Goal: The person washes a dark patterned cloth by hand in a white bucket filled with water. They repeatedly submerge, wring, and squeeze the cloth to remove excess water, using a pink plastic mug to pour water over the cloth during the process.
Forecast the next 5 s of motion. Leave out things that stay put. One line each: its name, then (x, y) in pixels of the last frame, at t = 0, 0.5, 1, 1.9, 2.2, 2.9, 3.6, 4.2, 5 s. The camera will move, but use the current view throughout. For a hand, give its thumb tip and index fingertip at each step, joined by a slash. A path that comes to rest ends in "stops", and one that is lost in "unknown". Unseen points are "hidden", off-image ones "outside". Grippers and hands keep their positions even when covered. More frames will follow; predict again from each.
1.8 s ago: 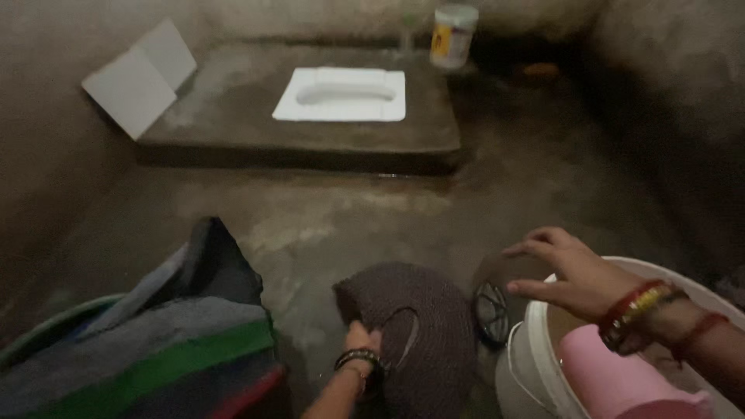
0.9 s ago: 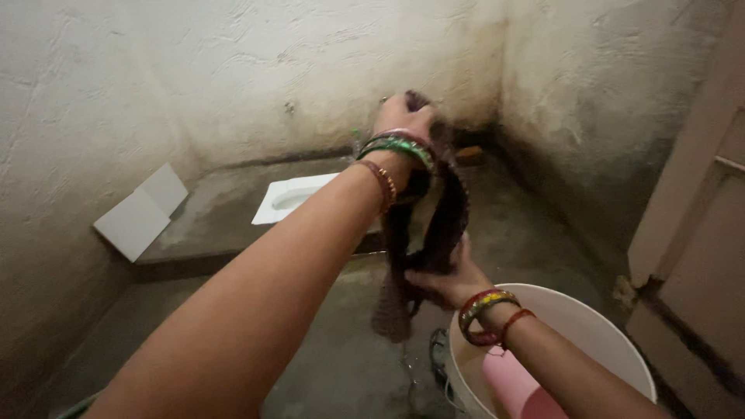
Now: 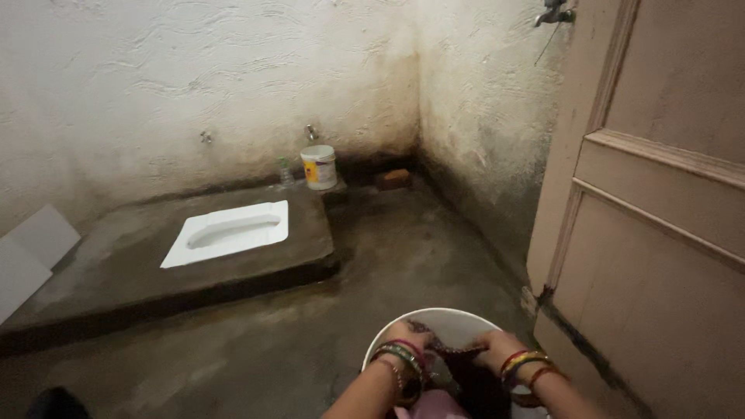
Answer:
dark maroon knitted cloth: (466, 372) (451, 366) (446, 392) outside (466, 418) (460, 366) (458, 391) (454, 410) (455, 395)
left hand: (432, 338)/(423, 336) (446, 390)/(432, 355) outside/(444, 377) outside outside (441, 379)/(432, 328) (446, 418)/(452, 375) outside (438, 404)/(423, 361)
right hand: (479, 357)/(470, 342) (477, 360)/(477, 351) (461, 391)/(462, 382) outside outside (467, 347)/(449, 314) (460, 415)/(463, 385) outside (445, 380)/(443, 358)

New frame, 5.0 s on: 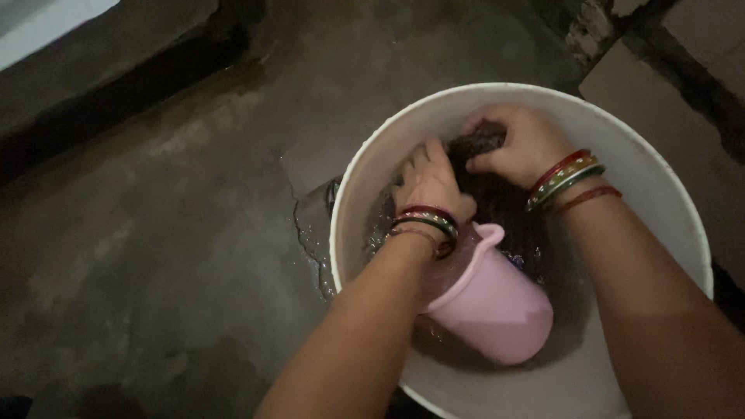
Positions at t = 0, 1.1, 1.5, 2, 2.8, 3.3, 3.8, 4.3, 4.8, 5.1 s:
dark maroon knitted cloth: (495, 192) (486, 237) (486, 237) (486, 237) (486, 237) (486, 237) (471, 244) (457, 235) (538, 261) (725, 298)
pink plastic mug: (487, 297) (500, 278) (523, 200) outside (585, 125) (634, 132) stops
left hand: (465, 206)/(437, 146) (470, 170)/(470, 151) (435, 139)/(423, 95) (499, 133)/(443, 86) (494, 188)/(451, 82) (494, 187)/(454, 72) (478, 199)/(462, 71) (464, 178)/(461, 71) (487, 243)/(462, 128) (630, 258)/(530, 23)
right hand: (475, 170)/(471, 137) (531, 222)/(530, 231) (626, 131)/(583, 158) outside (587, 159)/(586, 159) (588, 60)/(598, 59) (474, 226)/(465, 184) (482, 237)/(481, 226) (540, 158)/(491, 139) outside

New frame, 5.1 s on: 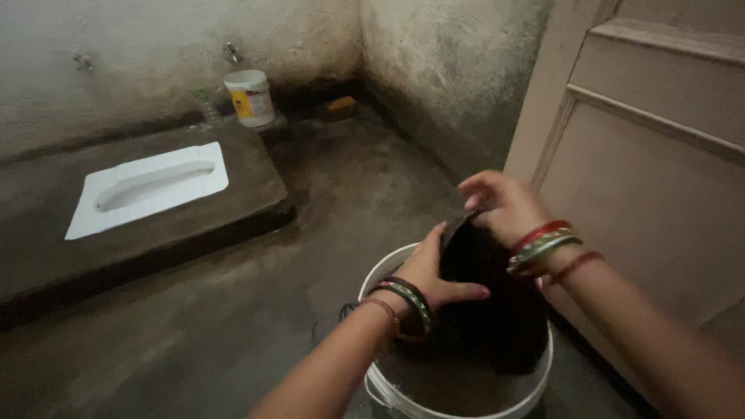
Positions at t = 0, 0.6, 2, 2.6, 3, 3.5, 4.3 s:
dark maroon knitted cloth: (495, 297) (487, 282) (447, 373) (436, 377) (456, 276) (430, 333) (444, 321)
left hand: (484, 301)/(441, 223) (428, 229)/(425, 228) (466, 335)/(457, 304) (451, 323)/(448, 275) (473, 316)/(425, 233) (443, 313)/(408, 251) (438, 337)/(423, 284)
right hand: (477, 218)/(460, 191) (489, 207)/(493, 183) (451, 364)/(448, 348) (445, 325)/(445, 314) (466, 224)/(471, 208) (432, 291)/(423, 273) (431, 355)/(421, 348)

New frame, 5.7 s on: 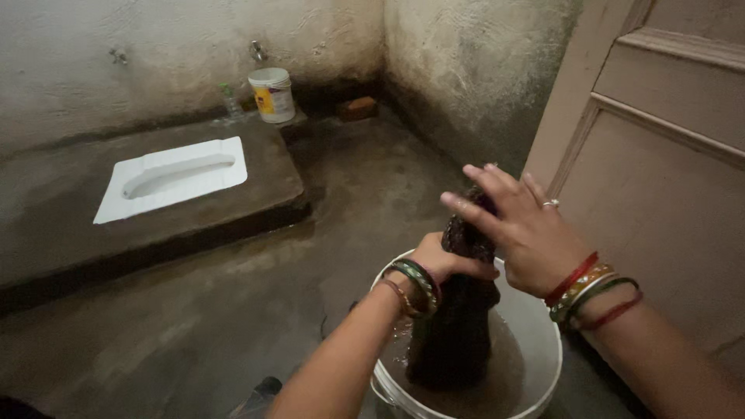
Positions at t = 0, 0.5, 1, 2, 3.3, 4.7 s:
dark maroon knitted cloth: (460, 303) (438, 328) (437, 338) (441, 301) (450, 344) (463, 281)
left hand: (489, 274)/(484, 258) (471, 315)/(474, 292) (477, 315)/(463, 299) (465, 281)/(456, 261) (488, 313)/(473, 283) (482, 291)/(486, 272)
right hand: (507, 251)/(442, 197) (462, 275)/(425, 235) (482, 284)/(480, 270) (466, 264)/(449, 214) (490, 292)/(484, 275) (467, 235)/(455, 178)

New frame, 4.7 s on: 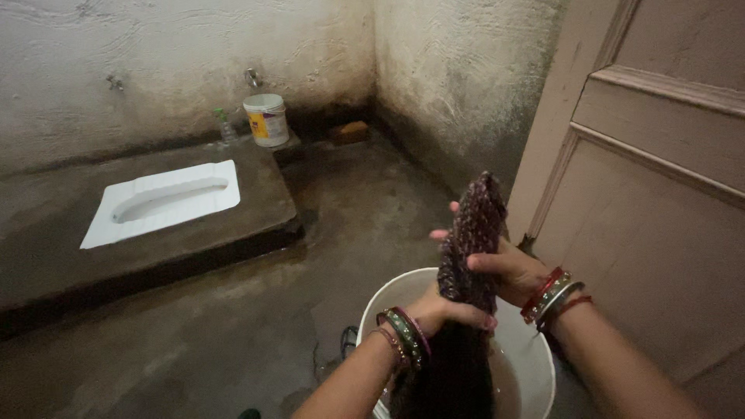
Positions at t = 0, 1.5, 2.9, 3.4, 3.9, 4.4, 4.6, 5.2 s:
dark maroon knitted cloth: (463, 308) (447, 307) (459, 274) (463, 272) (467, 273) (453, 270) (451, 265) (459, 258)
left hand: (483, 320)/(487, 300) (466, 276)/(462, 265) (489, 310)/(466, 244) (495, 301)/(477, 249) (497, 301)/(481, 255) (488, 293)/(467, 254) (484, 292)/(473, 269) (466, 295)/(491, 288)
right hand: (467, 263)/(454, 204) (433, 227)/(445, 218) (434, 233)/(439, 208) (436, 225)/(442, 209) (441, 226)/(449, 210) (430, 226)/(457, 209) (427, 232)/(453, 214) (488, 202)/(438, 191)

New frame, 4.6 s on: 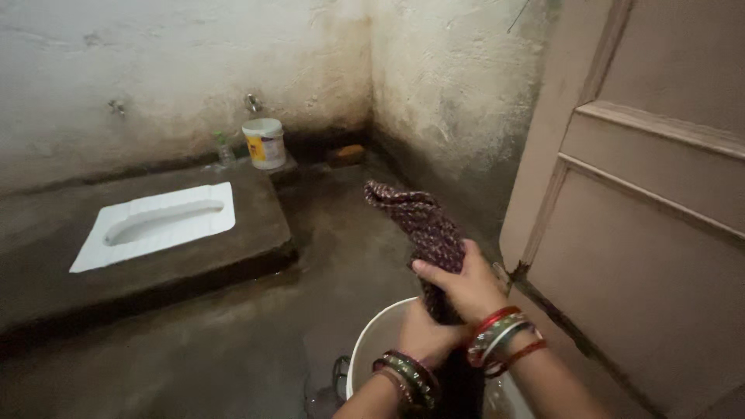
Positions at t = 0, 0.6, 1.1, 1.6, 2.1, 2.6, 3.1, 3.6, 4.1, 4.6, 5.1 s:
dark maroon knitted cloth: (442, 300) (450, 295) (477, 293) (471, 290) (467, 287) (453, 281) (476, 245) (480, 243) (476, 232) (467, 251) (471, 228)
left hand: (476, 329)/(465, 304) (458, 333)/(484, 325) (496, 332)/(501, 325) (490, 310)/(483, 302) (490, 307)/(482, 306) (463, 282)/(481, 285) (485, 288)/(485, 256) (491, 295)/(484, 282) (489, 289)/(474, 273) (482, 269)/(476, 252) (483, 251)/(474, 229)
right hand: (418, 267)/(445, 248) (477, 240)/(429, 226) (457, 267)/(466, 242) (454, 260)/(475, 227) (445, 250)/(475, 217) (487, 240)/(421, 239) (470, 235)/(445, 223) (462, 221)/(466, 203) (451, 233)/(462, 225) (469, 200)/(461, 198) (485, 231)/(452, 218)

